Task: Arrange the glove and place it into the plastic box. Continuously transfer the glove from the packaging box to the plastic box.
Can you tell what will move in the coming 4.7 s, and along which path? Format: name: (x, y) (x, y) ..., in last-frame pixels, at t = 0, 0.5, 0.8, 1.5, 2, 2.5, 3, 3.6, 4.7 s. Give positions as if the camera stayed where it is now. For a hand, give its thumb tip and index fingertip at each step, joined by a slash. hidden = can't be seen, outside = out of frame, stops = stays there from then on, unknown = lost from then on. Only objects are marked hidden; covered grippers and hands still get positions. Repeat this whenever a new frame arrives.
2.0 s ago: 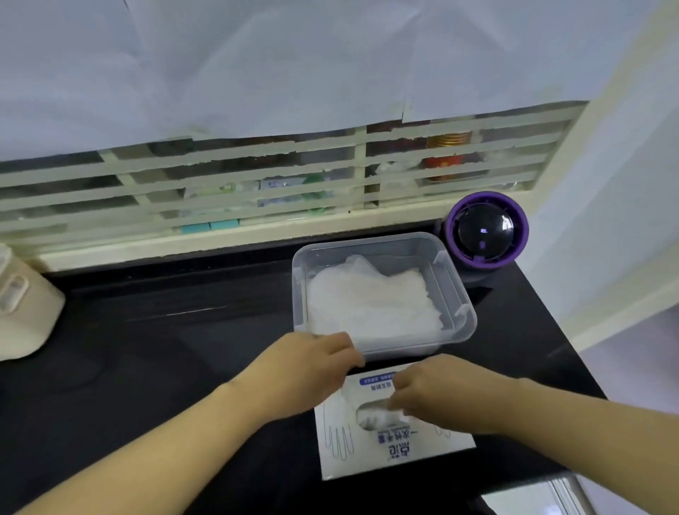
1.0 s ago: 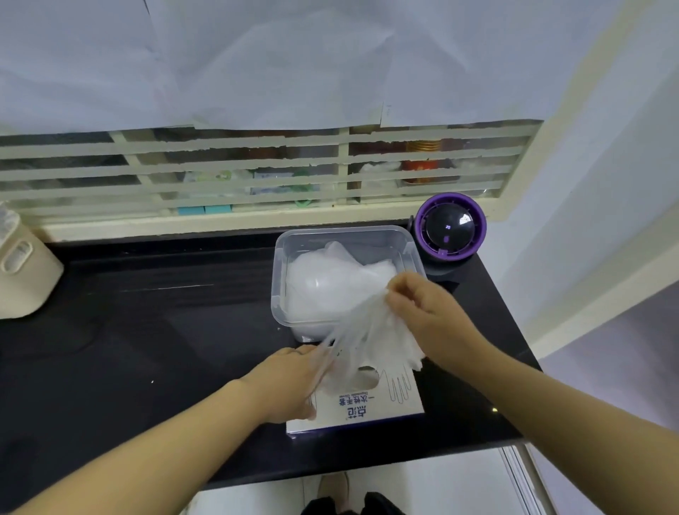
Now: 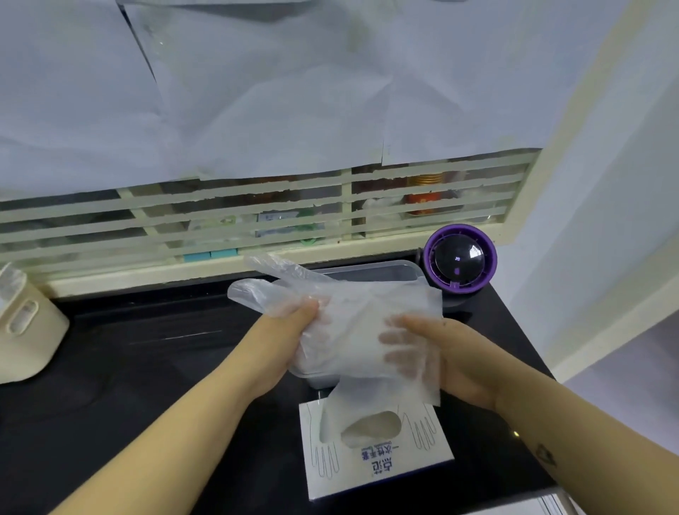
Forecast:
clear disposable plastic glove: (355, 331) (324, 306) (309, 275) (326, 271) (333, 262) (329, 267) (352, 304) (357, 317) (312, 248)
left hand: (315, 299)/(334, 303) (264, 272)/(287, 273) (226, 265)/(253, 262) (306, 244)/(269, 263) (279, 209)/(284, 224) (290, 240)/(314, 226) (348, 326)/(358, 310) (345, 331)/(343, 325) (295, 193)/(315, 195)
right hand: (402, 309)/(383, 322) (390, 274)/(367, 280) (389, 246)/(374, 251) (370, 237)/(347, 247) (377, 222)/(348, 246) (384, 263)/(366, 269) (385, 279)/(380, 280) (378, 270)/(364, 253) (341, 265)/(347, 243)

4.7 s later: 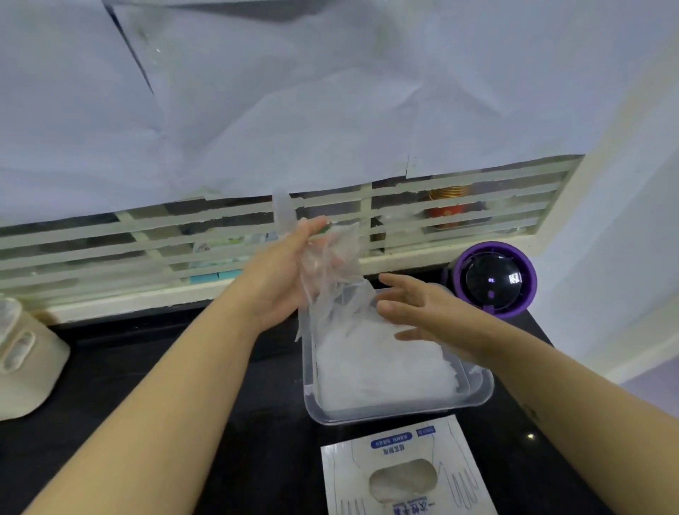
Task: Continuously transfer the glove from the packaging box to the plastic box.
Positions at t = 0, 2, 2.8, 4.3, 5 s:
clear disposable plastic glove: (334, 281) (435, 327) (358, 375) (384, 362) (387, 364)
left hand: (314, 220)/(336, 219) (308, 293)/(329, 296) (291, 277)/(379, 288) (379, 383)/(386, 334) (366, 443)/(378, 440)
right hand: (372, 309)/(372, 271) (455, 281)/(451, 300) (413, 324)/(401, 306) (397, 391)/(392, 333) (404, 489)/(388, 479)

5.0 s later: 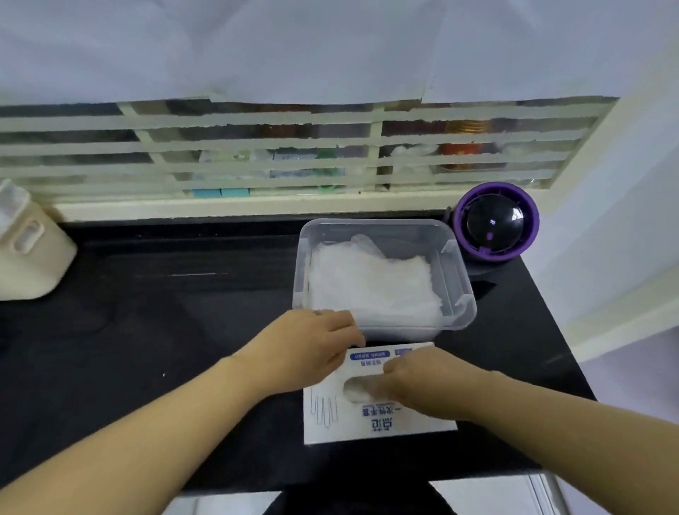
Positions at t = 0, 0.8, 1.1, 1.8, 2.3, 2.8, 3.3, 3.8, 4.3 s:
clear disposable plastic glove: hidden (365, 400) (377, 322) (359, 301) (366, 251) (359, 244) (375, 227) (406, 234) (375, 254)
left hand: (343, 346)/(355, 348) (341, 422)/(353, 359) (374, 418)/(386, 368) (341, 266)/(364, 264) (323, 224)/(352, 223) (351, 251)/(348, 248) (317, 267)/(331, 240) (314, 243)/(323, 224) (365, 222)/(359, 218)
right hand: (374, 394)/(361, 386) (370, 371)/(367, 376) (417, 300)/(407, 308) (427, 255)/(401, 284) (391, 267)/(384, 258) (391, 222)/(383, 228) (423, 195)/(400, 180) (420, 199)/(399, 202) (412, 209)/(417, 207)

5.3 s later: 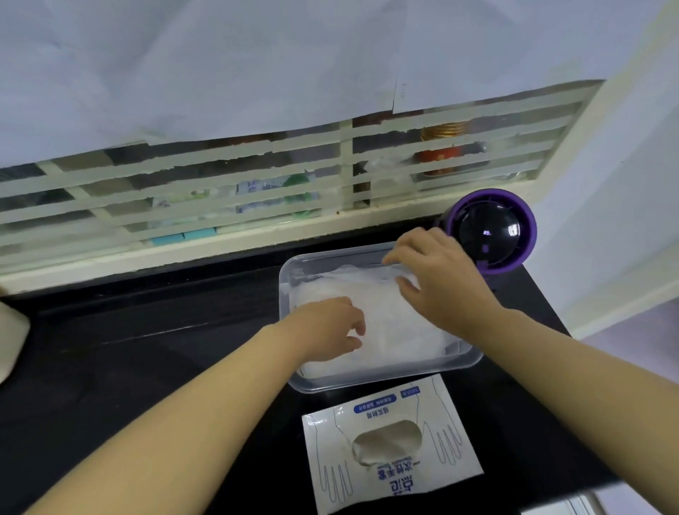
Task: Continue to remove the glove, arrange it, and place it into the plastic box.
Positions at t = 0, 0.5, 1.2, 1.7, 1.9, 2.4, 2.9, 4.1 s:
clear disposable plastic glove: hidden hidden hidden hidden (370, 442) (373, 413) (359, 330) (390, 296)
left hand: (363, 336)/(365, 325) (347, 348)/(351, 299) (357, 319)/(366, 286) (356, 476)/(372, 402) (355, 509)/(359, 394) (356, 510)/(351, 414) (359, 347)/(368, 329) (314, 265)/(335, 262)
right hand: (397, 278)/(383, 259) (387, 345)/(374, 291) (370, 328)/(360, 312) (374, 435)/(372, 426) (397, 445)/(399, 445) (397, 356)/(390, 370) (415, 316)/(387, 331) (400, 225)/(371, 234)

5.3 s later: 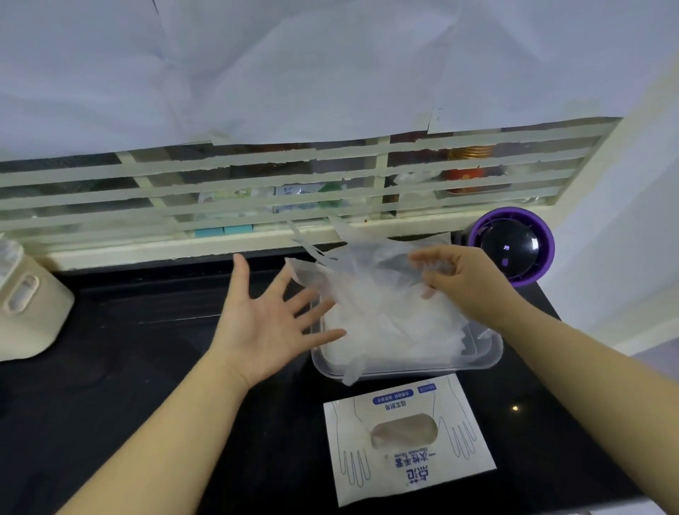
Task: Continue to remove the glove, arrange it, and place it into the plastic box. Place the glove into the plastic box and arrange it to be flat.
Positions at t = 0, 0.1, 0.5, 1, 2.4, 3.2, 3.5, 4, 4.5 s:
clear disposable plastic glove: (377, 297) (378, 303) (396, 312) (388, 319) hidden hidden hidden hidden hidden
clear disposable plastic glove: hidden hidden hidden hidden hidden hidden hidden (398, 444) (426, 352)
left hand: (247, 253)/(308, 258) (220, 246)/(256, 243) (373, 325)/(389, 304) (378, 338)/(390, 297) (374, 479)/(384, 421) (361, 480)/(374, 387) (359, 494)/(370, 383) (357, 502)/(369, 387) (390, 457)/(395, 381)
right hand: (425, 272)/(409, 252) (432, 280)/(412, 263) (430, 298)/(417, 274) (392, 343)/(392, 305) (373, 449)/(368, 447) (392, 437)/(376, 431) (385, 441)/(379, 438) (394, 413)/(394, 415) (443, 318)/(439, 309)

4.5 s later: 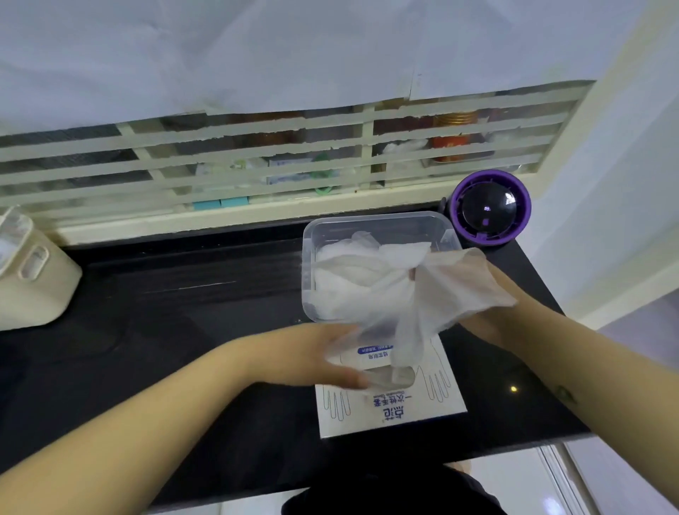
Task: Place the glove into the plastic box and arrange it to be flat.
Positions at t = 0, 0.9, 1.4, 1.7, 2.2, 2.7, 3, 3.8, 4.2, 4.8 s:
clear disposable plastic glove: (408, 297) (364, 229) (360, 160) (351, 244) (366, 251) (384, 267) (380, 265) (377, 278) (380, 281) (377, 288)
left hand: (373, 381)/(380, 324) (326, 212)/(351, 212) (308, 178)/(375, 210) (300, 169)/(377, 202) (277, 200)/(281, 194) (359, 277)/(366, 276) (370, 285)/(381, 292) (361, 300)/(359, 247) (378, 290)/(386, 251) (365, 316)/(373, 267)
right hand: (423, 267)/(419, 258) (410, 234)/(409, 211) (375, 198)/(361, 124) (404, 266)/(401, 274) (415, 275)/(416, 279) (424, 273)/(417, 283) (423, 260)/(400, 267) (377, 306)/(376, 259) (378, 308)/(374, 262) (381, 316)/(393, 261)

